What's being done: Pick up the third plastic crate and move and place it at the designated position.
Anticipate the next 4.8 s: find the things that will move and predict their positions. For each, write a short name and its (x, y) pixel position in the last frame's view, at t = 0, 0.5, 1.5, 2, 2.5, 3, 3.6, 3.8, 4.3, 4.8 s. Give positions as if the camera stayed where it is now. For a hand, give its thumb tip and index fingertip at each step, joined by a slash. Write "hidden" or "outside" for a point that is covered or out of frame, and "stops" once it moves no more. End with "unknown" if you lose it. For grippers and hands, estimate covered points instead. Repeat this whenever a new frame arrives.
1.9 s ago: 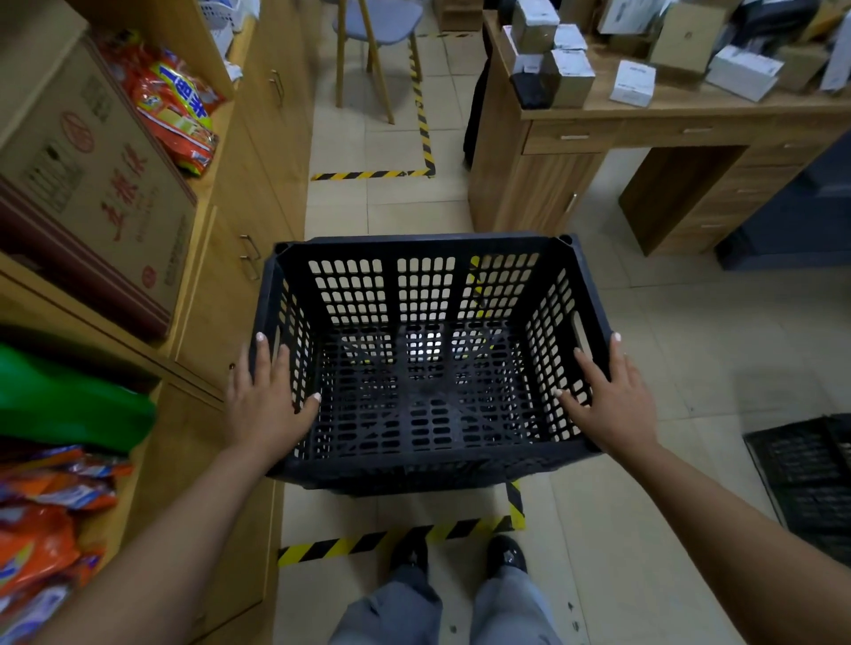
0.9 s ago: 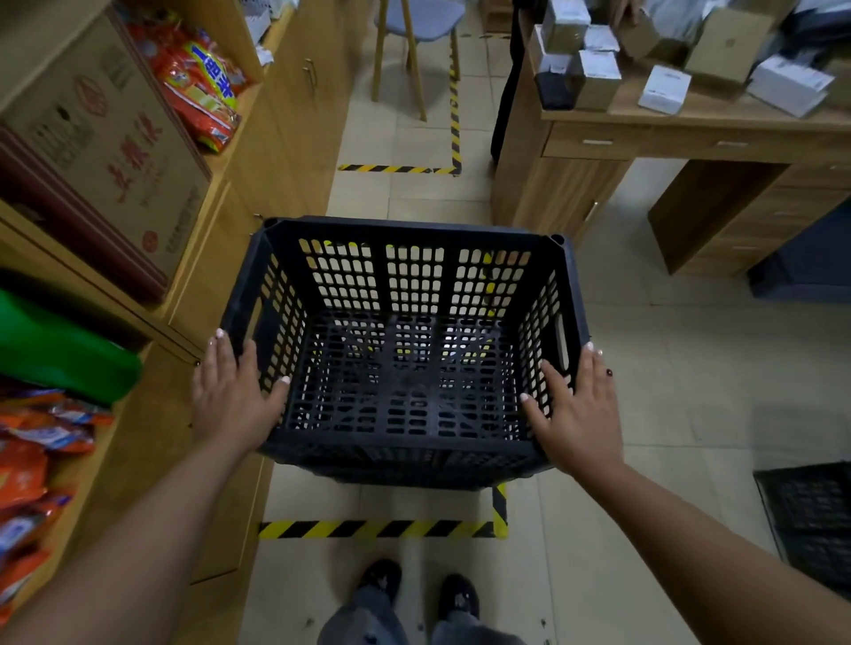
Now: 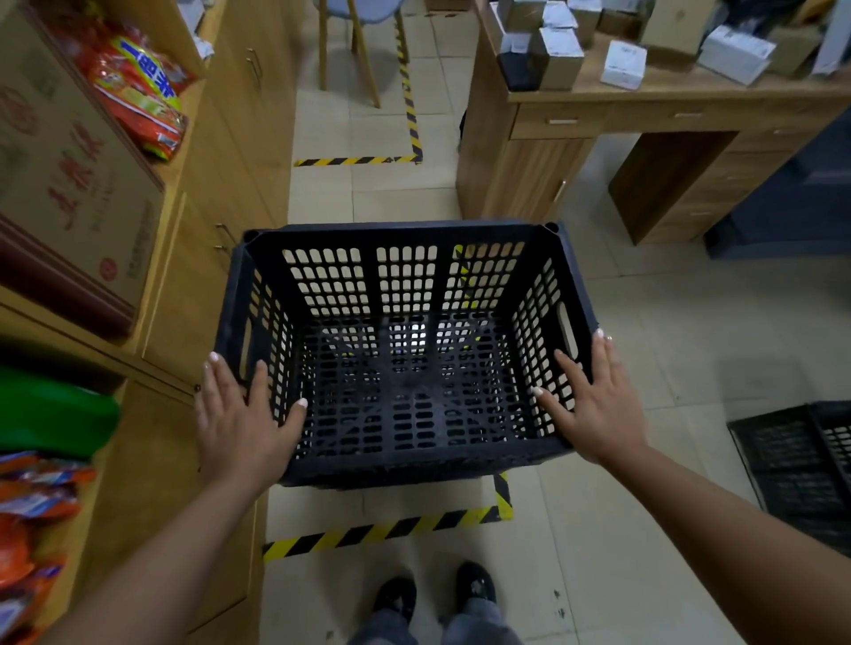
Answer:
left hand: (299, 396)/(252, 356) (307, 407)/(259, 367) (300, 401)/(255, 362) (302, 404)/(247, 360) (292, 410)/(245, 371) (296, 405)/(250, 363) (296, 398)/(252, 356) (298, 395)/(254, 353) (343, 369)/(309, 310) (817, 358)/(838, 263)
right hand: (540, 386)/(561, 349) (542, 387)/(560, 348) (535, 388)/(553, 354) (538, 394)/(555, 363) (543, 400)/(561, 369) (541, 391)/(560, 361) (540, 383)/(557, 356) (540, 381)/(558, 350) (556, 387)/(585, 334) outside

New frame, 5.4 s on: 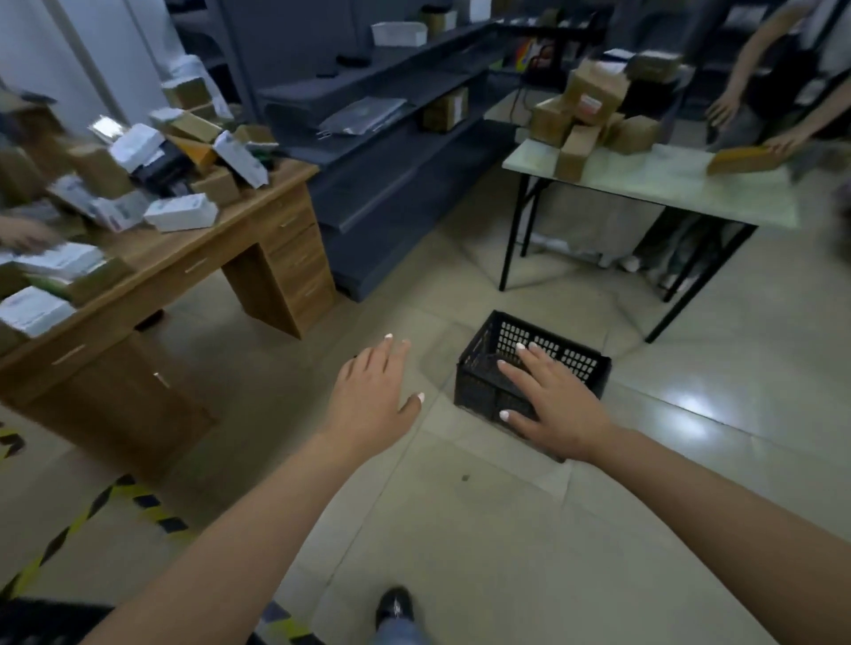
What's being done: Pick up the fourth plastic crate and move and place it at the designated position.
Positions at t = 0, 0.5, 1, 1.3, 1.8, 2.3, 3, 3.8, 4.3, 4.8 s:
black plastic crate: (529, 379) (529, 379) (529, 379) (529, 379) (529, 379) (526, 379) (518, 342) (441, 309) (320, 393) outside
left hand: (424, 387)/(405, 331) (478, 287)/(478, 253) (502, 274)/(499, 257) (506, 299)/(501, 287) (488, 340)/(485, 325) (489, 351)/(484, 337) (471, 299)/(458, 295) (347, 286)/(301, 296) (15, 388)/outside unknown
right hand: (498, 410)/(500, 359) (537, 317)/(545, 289) (588, 312)/(591, 294) (589, 328)/(593, 316) (576, 388)/(588, 376) (568, 391)/(586, 381) (584, 325)/(597, 320) (505, 219)/(503, 216) (404, 216)/(401, 214) (92, 333)/(112, 253)

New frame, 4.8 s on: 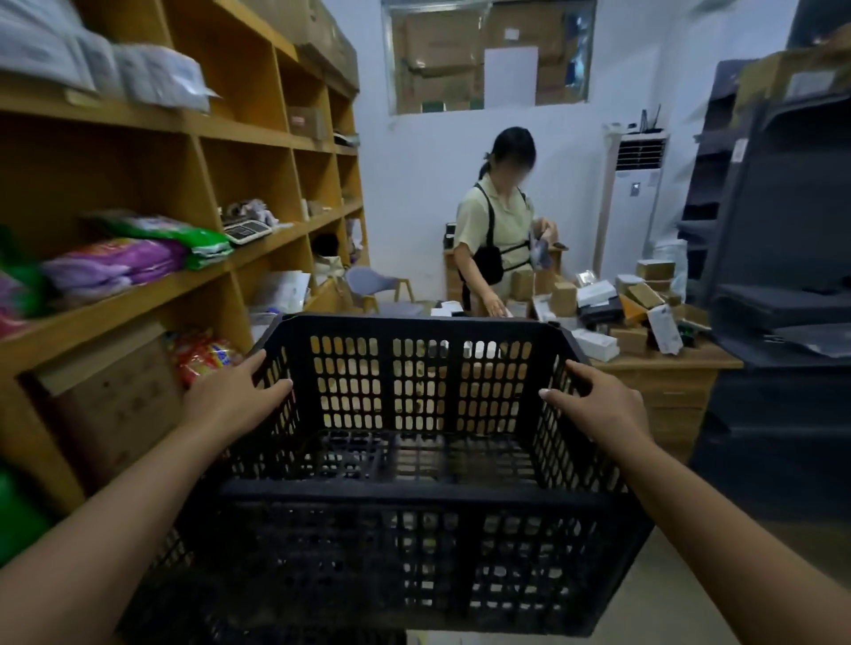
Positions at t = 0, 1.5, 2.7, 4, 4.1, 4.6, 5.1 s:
black plastic crate: (419, 472) (244, 434) (222, 429) (200, 430) (200, 430) stops
left hand: (292, 373)/(266, 346) (163, 385)/(146, 363) (144, 366)/(148, 355) (128, 383)/(126, 363) (127, 382)/(126, 362) (124, 386)/(120, 365) (120, 393)/(116, 364)
right hand: (538, 386)/(565, 360) (343, 382)/(368, 361) (336, 379)/(355, 370) (297, 376)/(329, 370) (298, 375)/(329, 366) (301, 380)/(329, 377) (290, 398)/(326, 373)

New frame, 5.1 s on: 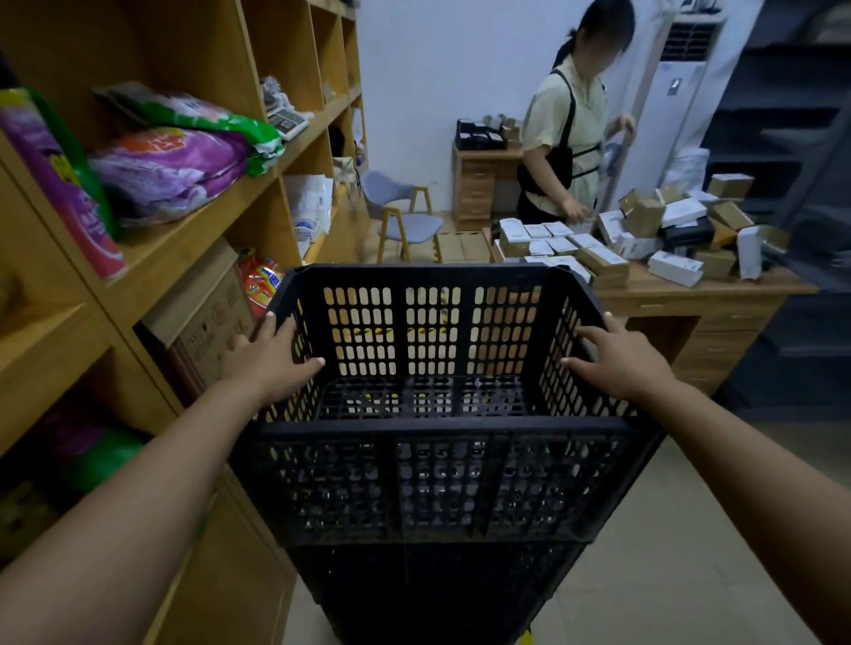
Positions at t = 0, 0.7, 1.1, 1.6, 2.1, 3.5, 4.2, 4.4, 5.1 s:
left hand: (324, 356)/(291, 315) (325, 368)/(291, 320) (329, 374)/(296, 323) (325, 372)/(294, 324) (324, 372)/(287, 325) (326, 379)/(291, 329) (321, 380)/(287, 327) (325, 378)/(286, 326) (325, 390)/(287, 333)
right hand: (556, 359)/(574, 326) (560, 372)/(574, 337) (559, 373)/(573, 341) (562, 376)/(578, 341) (559, 374)/(575, 334) (564, 373)/(582, 339) (562, 374)/(578, 343) (560, 369)/(577, 339) (568, 389)/(586, 351)

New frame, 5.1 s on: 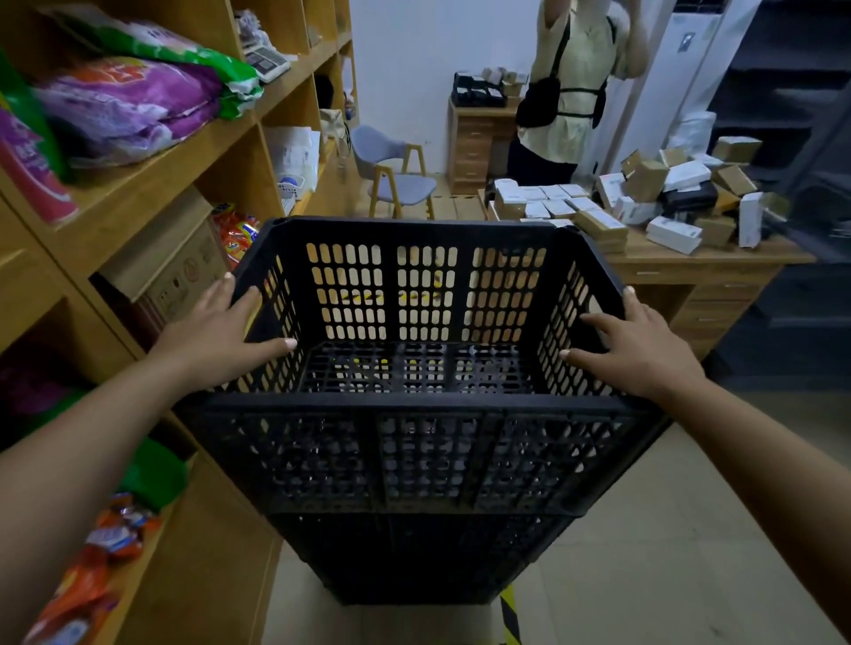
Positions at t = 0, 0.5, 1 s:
left hand: (296, 344)/(256, 283) (300, 332)/(257, 276) (300, 322)/(259, 269)
right hand: (559, 347)/(581, 308) (555, 330)/(579, 297) (572, 305)/(590, 295)

